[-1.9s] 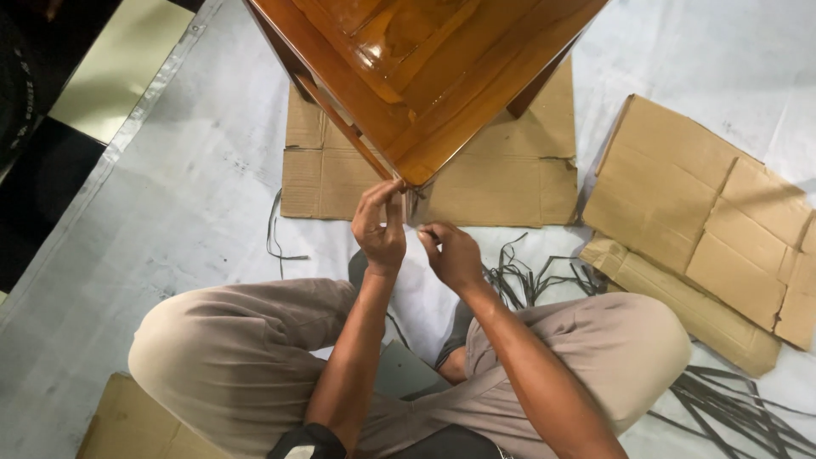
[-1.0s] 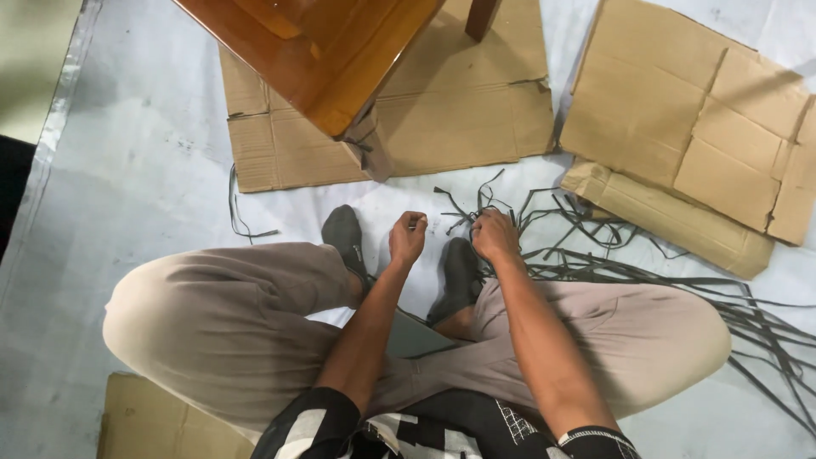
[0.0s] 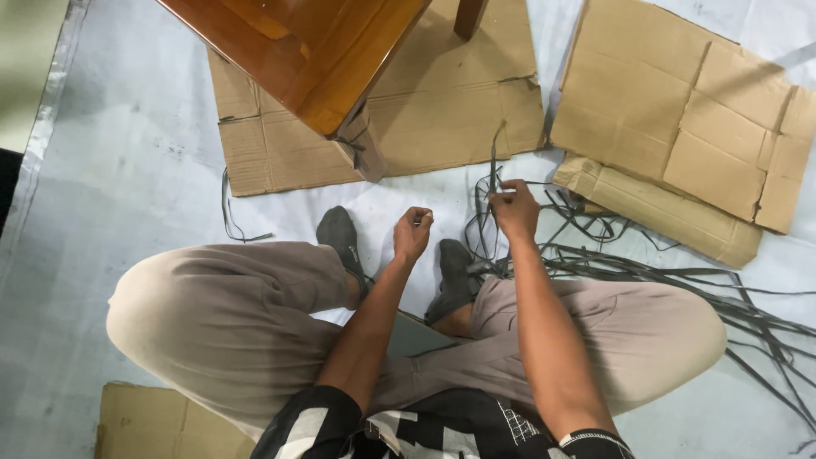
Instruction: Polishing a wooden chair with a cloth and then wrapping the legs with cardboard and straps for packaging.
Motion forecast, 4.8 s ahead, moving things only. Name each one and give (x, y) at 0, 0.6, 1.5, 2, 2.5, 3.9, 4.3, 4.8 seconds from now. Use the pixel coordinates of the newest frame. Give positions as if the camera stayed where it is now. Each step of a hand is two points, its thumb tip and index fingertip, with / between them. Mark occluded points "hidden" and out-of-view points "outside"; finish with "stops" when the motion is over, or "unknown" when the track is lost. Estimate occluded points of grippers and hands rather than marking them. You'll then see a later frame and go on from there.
black strap: (493, 179) (500, 148) (427, 169) (426, 171) (422, 173) (415, 181) (456, 111) (388, 100)
left hand: (429, 217)/(429, 214) (452, 195)/(453, 188) (430, 176)/(418, 163) (420, 176)/(414, 164) (419, 177)/(408, 165) (417, 191)/(409, 192) (407, 184)/(402, 181) (325, 104)/(329, 70)
right hand: (492, 197)/(500, 189) (502, 154)/(503, 159) (431, 167)/(436, 170) (429, 172)/(435, 176) (430, 174)/(433, 174) (411, 171)/(409, 175) (451, 114)/(445, 114) (384, 88)/(396, 97)

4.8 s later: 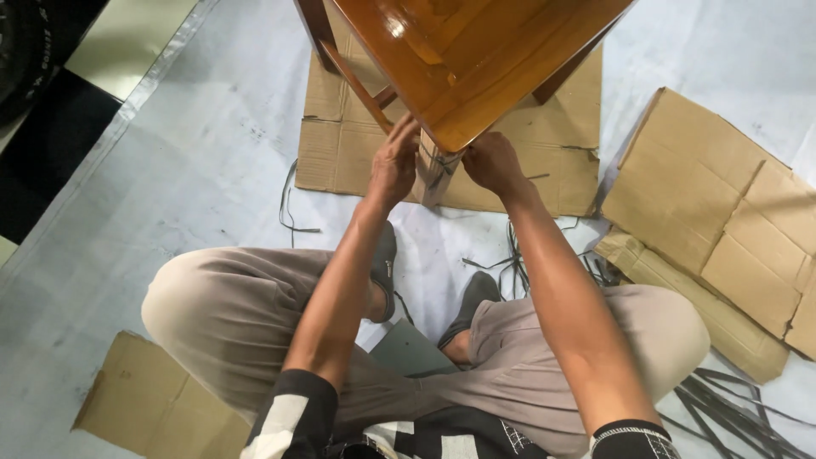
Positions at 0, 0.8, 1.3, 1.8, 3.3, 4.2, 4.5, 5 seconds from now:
black strap: (464, 156) (459, 167) (434, 198) (432, 211) (429, 207) (422, 200) stops
left hand: (409, 146)/(424, 119) (409, 182)/(412, 186) (426, 192)/(426, 194) (435, 201)/(435, 204) (435, 225)/(436, 213) (419, 205)/(414, 210) (404, 181)/(419, 194) (425, 195)/(426, 197)
right hand: (464, 144)/(472, 155) (475, 174)/(471, 180) (450, 206)/(446, 213) (434, 215)/(433, 227) (430, 206)/(434, 204) (423, 209)/(422, 204) (426, 204)/(426, 204) (431, 202)/(433, 199)

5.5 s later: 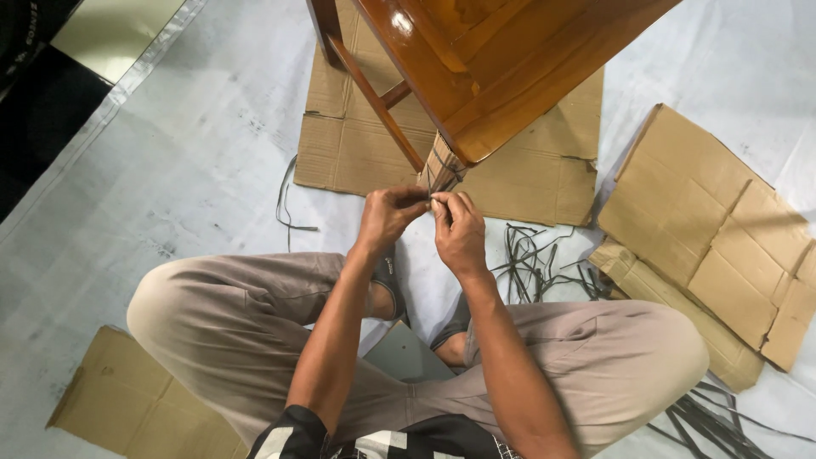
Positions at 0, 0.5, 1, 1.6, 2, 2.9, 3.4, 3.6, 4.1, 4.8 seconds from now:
left hand: (428, 209)/(426, 194) (420, 195)/(414, 194) (415, 181)/(408, 185) (417, 185)/(417, 188) (418, 183)/(416, 186) (415, 175)/(417, 176) (440, 188)/(431, 178) (442, 189)/(438, 179) (438, 192)/(440, 189) (437, 193)/(440, 192)
right hand: (434, 202)/(431, 200) (450, 199)/(454, 194) (463, 195)/(468, 198) (459, 200)/(455, 194) (457, 204)/(446, 197) (462, 200)/(456, 194) (447, 198)/(450, 192) (444, 200)/(443, 195) (445, 202)/(438, 202) (445, 196)/(452, 197)

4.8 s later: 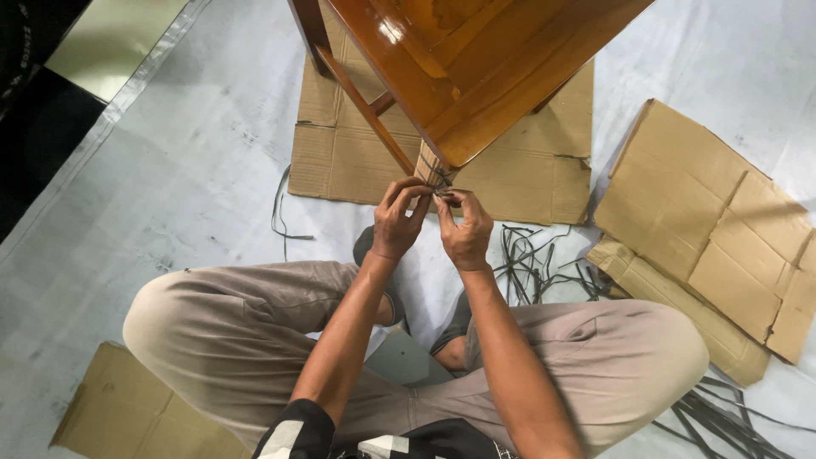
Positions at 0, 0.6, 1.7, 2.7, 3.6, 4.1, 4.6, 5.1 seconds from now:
black strap: hidden hidden hidden hidden hidden hidden (471, 276) (466, 255)
left hand: (428, 193)/(430, 192) (429, 193)/(430, 193) (427, 196)/(426, 190) (421, 187)/(418, 185) (434, 191)/(433, 191) (429, 201)/(421, 201) (446, 248)/(439, 247) (469, 245)/(465, 243)
right hand: (436, 195)/(443, 197) (439, 195)/(434, 190) (435, 196)/(431, 192) (438, 207)/(445, 207) (431, 214)/(435, 218) (462, 243)/(463, 240) (498, 268)/(496, 260) (471, 262)/(474, 256)

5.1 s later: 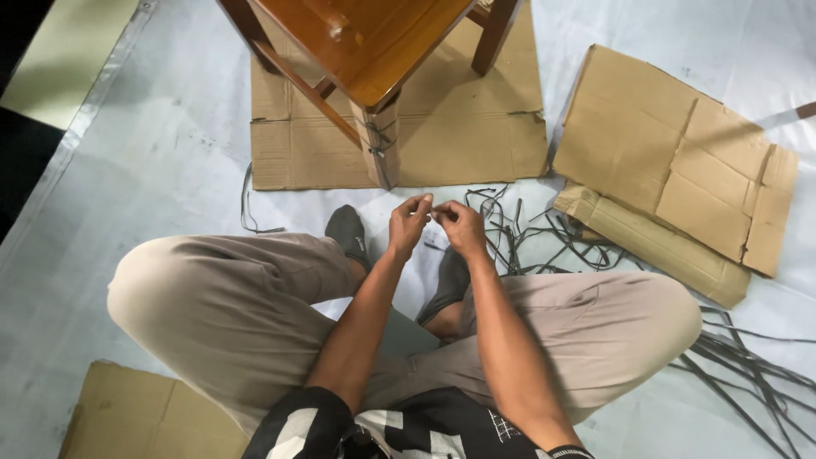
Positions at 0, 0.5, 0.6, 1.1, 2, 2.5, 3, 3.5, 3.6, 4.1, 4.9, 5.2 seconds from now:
black strap: (433, 213) (425, 223) (428, 228) (434, 226) (396, 256) (376, 272) stops
black strap: hidden hidden hidden (502, 217) (507, 148) (412, 111) (396, 135) (390, 176) (388, 178) (387, 173) (380, 167) (373, 162)
left hand: (430, 200)/(429, 200) (408, 201)/(406, 200) (401, 201)/(401, 202) (409, 196)/(409, 190) (411, 177)/(413, 175) (345, 125)/(347, 89) (358, 148)/(357, 152) (375, 170)/(377, 170) (380, 171)/(381, 171) (386, 172)/(385, 174) (383, 174)/(380, 167) (375, 171)/(372, 172)
right hand: (436, 216)/(438, 210) (436, 235)/(436, 225) (453, 233)/(456, 223) (499, 224)/(495, 223) (507, 152)/(508, 158) (392, 113)/(396, 113) (405, 131)/(409, 141) (398, 167)/(399, 174) (395, 168)/(395, 175) (389, 164)/(394, 170) (380, 159)/(386, 160) (375, 163)/(371, 157)

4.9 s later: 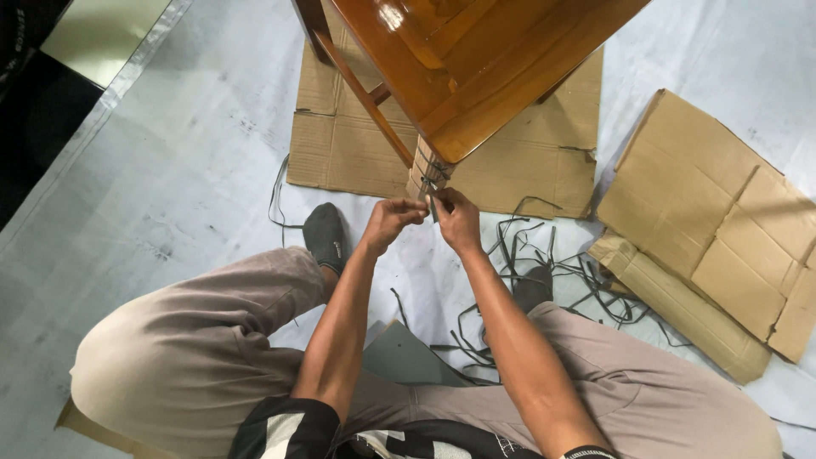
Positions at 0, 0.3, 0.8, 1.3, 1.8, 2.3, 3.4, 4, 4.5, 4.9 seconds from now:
left hand: (428, 214)/(426, 204) (420, 209)/(416, 208) (397, 187)/(414, 196) (418, 200)/(417, 198) (423, 210)/(419, 196) (413, 203)/(409, 201) (425, 213)/(424, 210) (431, 216)/(427, 209) (421, 219)/(419, 209) (419, 209)/(416, 209)
right hand: (429, 199)/(434, 200) (423, 204)/(421, 197) (420, 202)/(422, 203) (420, 202)/(424, 202) (423, 207)/(420, 201) (432, 202)/(436, 202) (422, 220)/(424, 222) (427, 204)/(435, 204) (422, 205)/(423, 200) (422, 203)/(422, 199)

